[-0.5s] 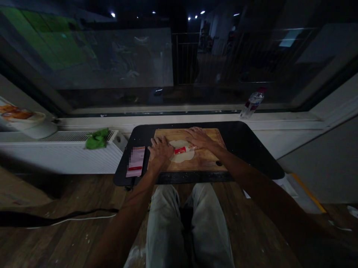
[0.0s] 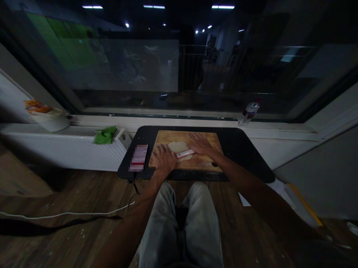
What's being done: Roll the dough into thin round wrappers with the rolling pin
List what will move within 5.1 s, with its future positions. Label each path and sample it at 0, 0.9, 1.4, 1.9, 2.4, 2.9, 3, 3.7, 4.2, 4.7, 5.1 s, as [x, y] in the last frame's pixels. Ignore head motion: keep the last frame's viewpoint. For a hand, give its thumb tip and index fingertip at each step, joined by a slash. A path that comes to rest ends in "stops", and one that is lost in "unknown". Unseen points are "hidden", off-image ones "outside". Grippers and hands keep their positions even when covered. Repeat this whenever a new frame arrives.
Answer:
left hand: [171, 152]/[165, 145] [172, 154]/[168, 145] [172, 138]/[169, 136] [175, 151]/[171, 144] [185, 157]/[178, 149] [175, 149]/[171, 145] [173, 147]/[169, 144] [171, 137]/[168, 135] [170, 139]/[168, 136] [172, 138]/[170, 135] [172, 136]/[173, 131]
right hand: [186, 144]/[188, 135] [193, 148]/[192, 139] [188, 138]/[190, 129] [182, 137]/[186, 129] [178, 136]/[181, 128] [182, 138]/[184, 129] [183, 139]/[184, 130] unknown

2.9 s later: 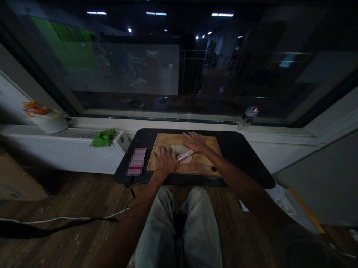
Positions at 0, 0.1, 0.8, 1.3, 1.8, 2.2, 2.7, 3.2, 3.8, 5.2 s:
left hand: [174, 153]/[170, 148] [172, 150]/[168, 147] [170, 140]/[167, 138] [169, 142]/[167, 139] [171, 142]/[169, 138] [172, 139]/[172, 134] [175, 147]/[173, 141] [176, 156]/[175, 147] [177, 155]/[176, 148] [175, 142]/[175, 137]

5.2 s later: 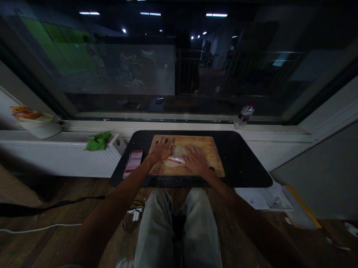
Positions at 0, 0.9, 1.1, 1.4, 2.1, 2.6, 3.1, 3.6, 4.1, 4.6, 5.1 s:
white rolling pin with red label: [177, 159] [177, 156] [177, 153] [177, 154] [177, 162] [178, 160] [177, 154] [177, 155] [177, 160] [178, 160] [184, 155]
left hand: [172, 144]/[172, 138] [171, 140]/[170, 137] [171, 134]/[170, 133] [173, 137]/[171, 138] [171, 156]/[170, 151] [172, 152]/[170, 149] [172, 140]/[170, 141] [171, 139]/[170, 141] [170, 152]/[171, 145] [171, 151]/[169, 149] [183, 146]/[181, 149]
right hand: [182, 154]/[184, 146] [181, 145]/[183, 139] [182, 138]/[184, 136] [181, 139]/[183, 136] [182, 155]/[184, 147] [182, 151]/[184, 144] [181, 138]/[183, 136] [181, 138]/[182, 137] [184, 152]/[184, 144] [182, 163]/[180, 156] [189, 157]/[184, 150]

